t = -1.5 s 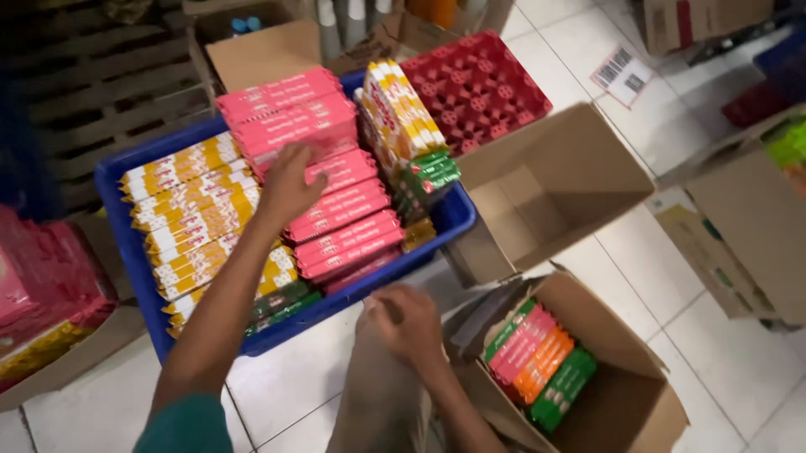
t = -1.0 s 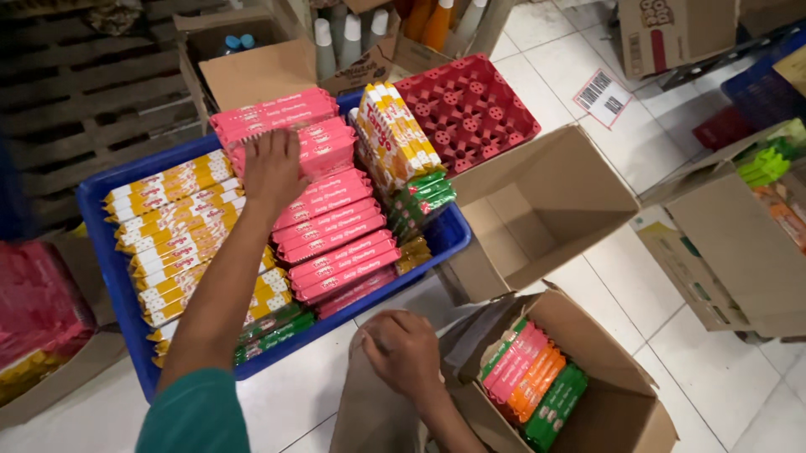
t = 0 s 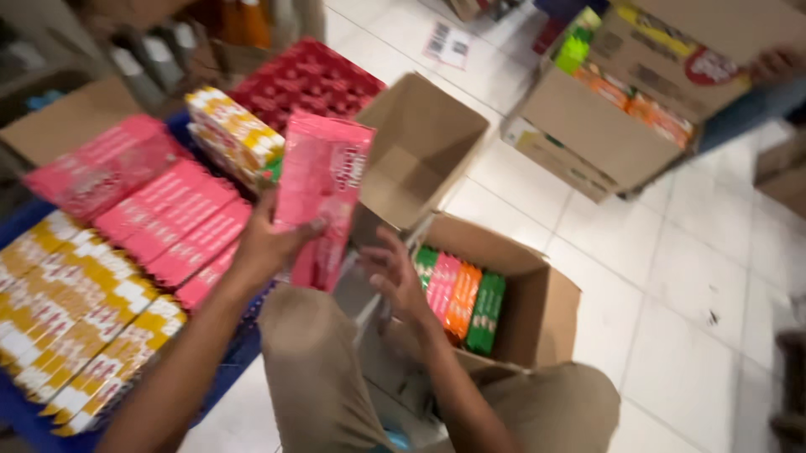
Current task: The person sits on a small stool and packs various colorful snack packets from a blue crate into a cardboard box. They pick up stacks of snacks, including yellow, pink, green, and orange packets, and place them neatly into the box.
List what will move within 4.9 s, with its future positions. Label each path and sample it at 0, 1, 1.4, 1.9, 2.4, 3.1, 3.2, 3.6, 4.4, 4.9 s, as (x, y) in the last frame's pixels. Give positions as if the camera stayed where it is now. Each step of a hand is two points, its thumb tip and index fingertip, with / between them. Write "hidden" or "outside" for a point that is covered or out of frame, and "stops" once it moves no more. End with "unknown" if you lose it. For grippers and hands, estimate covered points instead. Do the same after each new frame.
stack of pink wafer packets: (320, 199) (449, 269) (434, 258) stops
stack of pink wafer packets: (105, 167) (105, 167) (105, 167) (105, 167) (105, 167) (120, 151) (124, 149) (125, 154) (377, 212) (475, 270)
left hand: (335, 221)/(306, 192) (399, 299)/(404, 285) (403, 301)/(407, 284) (405, 295)/(407, 282) (384, 287)/(389, 279) (131, 165)/(94, 128) (135, 163)/(85, 116) (137, 169)/(105, 123) (378, 228)/(352, 181) (418, 277)/(420, 246)
right hand: (370, 278)/(384, 230) (431, 264)/(467, 255) (418, 258)/(451, 251) (415, 267)/(449, 254) (393, 256)/(395, 247) (230, 306)/(245, 296) (229, 304)/(236, 291) (228, 301)/(237, 292) (388, 263)/(418, 204) (465, 260)/(512, 241)

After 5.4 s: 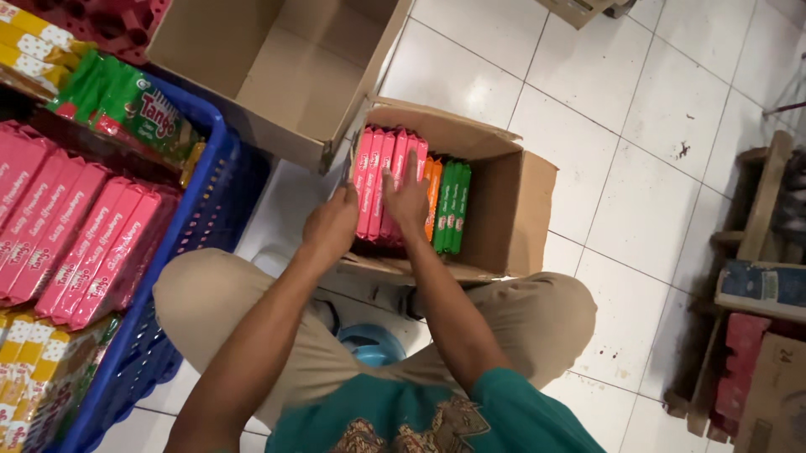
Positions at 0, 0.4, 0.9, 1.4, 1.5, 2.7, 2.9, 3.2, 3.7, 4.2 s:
stack of green wafer packets: (126, 106) (126, 106) (126, 106) (118, 83) (125, 84) (433, 199) (467, 187) (455, 187) (440, 178) (441, 197)
left hand: (343, 216)/(349, 185) (343, 213)/(350, 189) (216, 137)/(177, 115) (147, 124)/(50, 69) (148, 121)/(59, 70) (395, 184)/(340, 138) (367, 216)/(339, 163) (367, 215)/(354, 174) (358, 216)/(357, 176) (343, 217)/(348, 179)
right hand: (383, 169)/(412, 149) (383, 176)/(406, 156) (355, 216)/(362, 185) (339, 239)/(343, 207) (343, 240)/(343, 206) (441, 216)/(457, 153) (461, 187)/(502, 151) (441, 187)/(474, 160) (421, 188)/(446, 165) (399, 190)/(415, 165)

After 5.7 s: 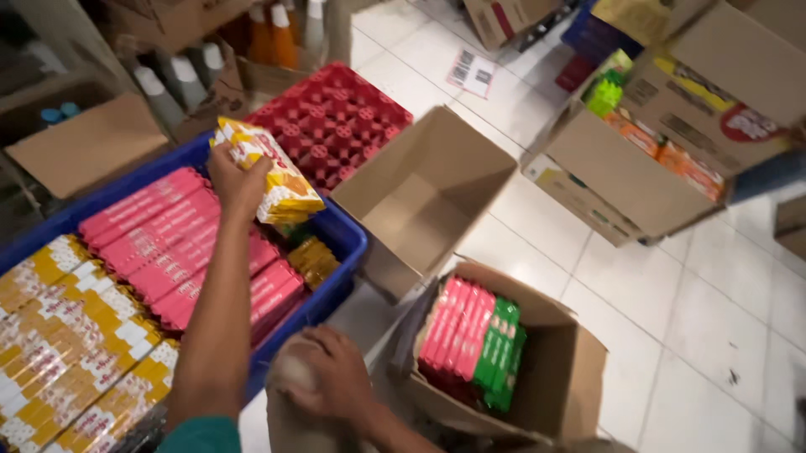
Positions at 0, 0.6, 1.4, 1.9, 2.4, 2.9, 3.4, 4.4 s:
stack of yellow wafer packets: (268, 171) (470, 298) (548, 360) (536, 354) (531, 352) (529, 361) stops
stack of pink wafer packets: (271, 294) (271, 294) (271, 294) (271, 294) (271, 294) (271, 294) (271, 294) (243, 314)
left hand: (265, 160)/(233, 147) (462, 309)/(438, 248) (447, 358)/(450, 329) (452, 359)/(450, 328) (449, 360)/(447, 331) (437, 356)/(436, 323) (424, 347)/(429, 320) (273, 324)/(258, 286)
right hand: (286, 389)/(294, 346) (537, 345)/(519, 307) (538, 364)/(559, 336) (521, 360)/(539, 342) (504, 356)/(519, 340) (432, 391)/(436, 370) (424, 384)/(427, 366) (375, 362)/(386, 355)

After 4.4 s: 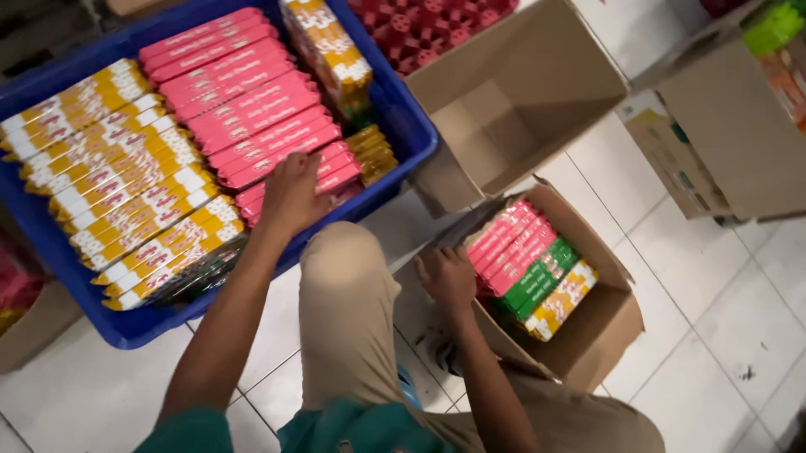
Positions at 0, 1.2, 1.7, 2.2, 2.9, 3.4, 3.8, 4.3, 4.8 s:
stack of pink wafer packets: (302, 182) (482, 170) (522, 272) (522, 232) (521, 233) (510, 232) stops
stack of pink wafer packets: (275, 145) (275, 145) (275, 145) (275, 145) (275, 145) (275, 145) (280, 146) (278, 153) (353, 145)
left hand: (329, 200)/(320, 158) (479, 234)/(454, 146) (526, 251)/(515, 239) (499, 207)/(487, 223) (509, 223)/(498, 226) (439, 191)/(448, 168) (300, 170)/(289, 131) (297, 176)/(299, 135) (358, 169)/(312, 98)
right hand: (418, 261)/(430, 257) (476, 273)/(487, 236) (540, 292)/(579, 269) (517, 222)/(560, 215) (501, 221)/(537, 207) (414, 244)/(422, 226) (315, 277)/(332, 246) (316, 274)/(328, 241) (380, 256)/(410, 213)

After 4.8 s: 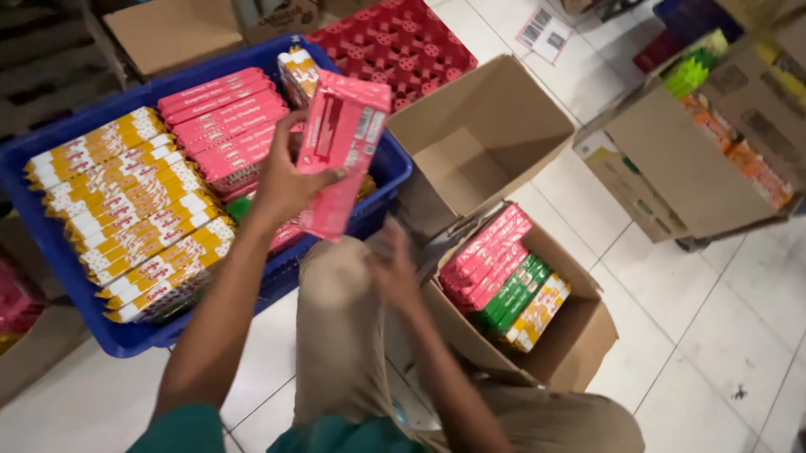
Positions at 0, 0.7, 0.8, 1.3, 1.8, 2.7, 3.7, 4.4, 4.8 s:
stack of pink wafer packets: (340, 154) (532, 292) (533, 297) (523, 265) (522, 264) (513, 265) stops
stack of pink wafer packets: (239, 150) (239, 150) (239, 150) (239, 150) (239, 150) (257, 153) (277, 147) (507, 270) (559, 308)
left hand: (344, 171)/(307, 115) (474, 260)/(459, 241) (478, 267)/(457, 247) (487, 253)/(460, 244) (483, 257)/(464, 246) (292, 175)/(264, 131) (293, 165)/(283, 106) (507, 273)/(496, 223) (456, 268)/(449, 238)
right hand: (366, 257)/(392, 219) (544, 291)/(583, 283) (540, 280)/(578, 280) (516, 244)/(545, 244) (499, 240)/(528, 239) (318, 280)/(319, 260) (325, 276)/(330, 248) (512, 286)/(567, 260) (565, 301)/(597, 292)

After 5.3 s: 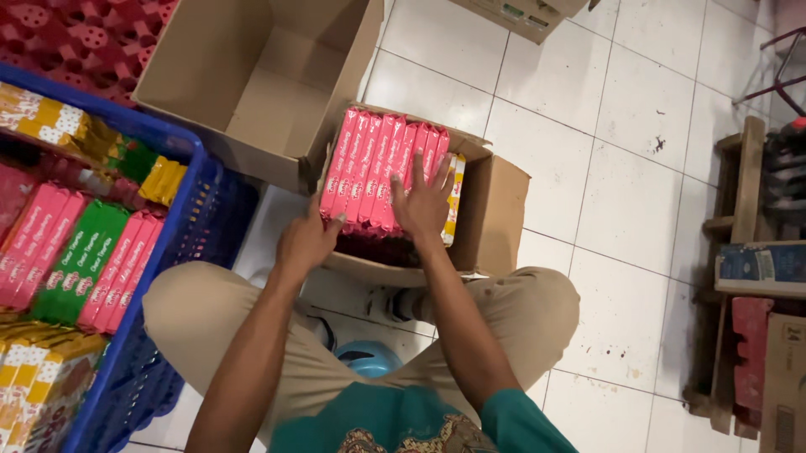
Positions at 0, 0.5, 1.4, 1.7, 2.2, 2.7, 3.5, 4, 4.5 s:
stack of yellow wafer packets: (40, 388) (40, 388) (68, 373) (79, 370) (60, 364) (124, 252) (474, 186) (460, 174) (469, 165)
left hand: (340, 219)/(318, 197) (336, 227)/(314, 201) (47, 415)/outside (69, 404)/outside (47, 403)/outside (28, 352)/outside (363, 267)/(368, 258) (360, 262)/(369, 258) (356, 271)/(361, 258)
right hand: (392, 177)/(416, 155) (393, 180)/(417, 155) (135, 355)/(114, 327) (136, 349)/(121, 320) (132, 353)/(115, 326) (110, 371)/(98, 255) (458, 185)/(496, 148) (439, 173)/(466, 153) (422, 176)/(445, 154)

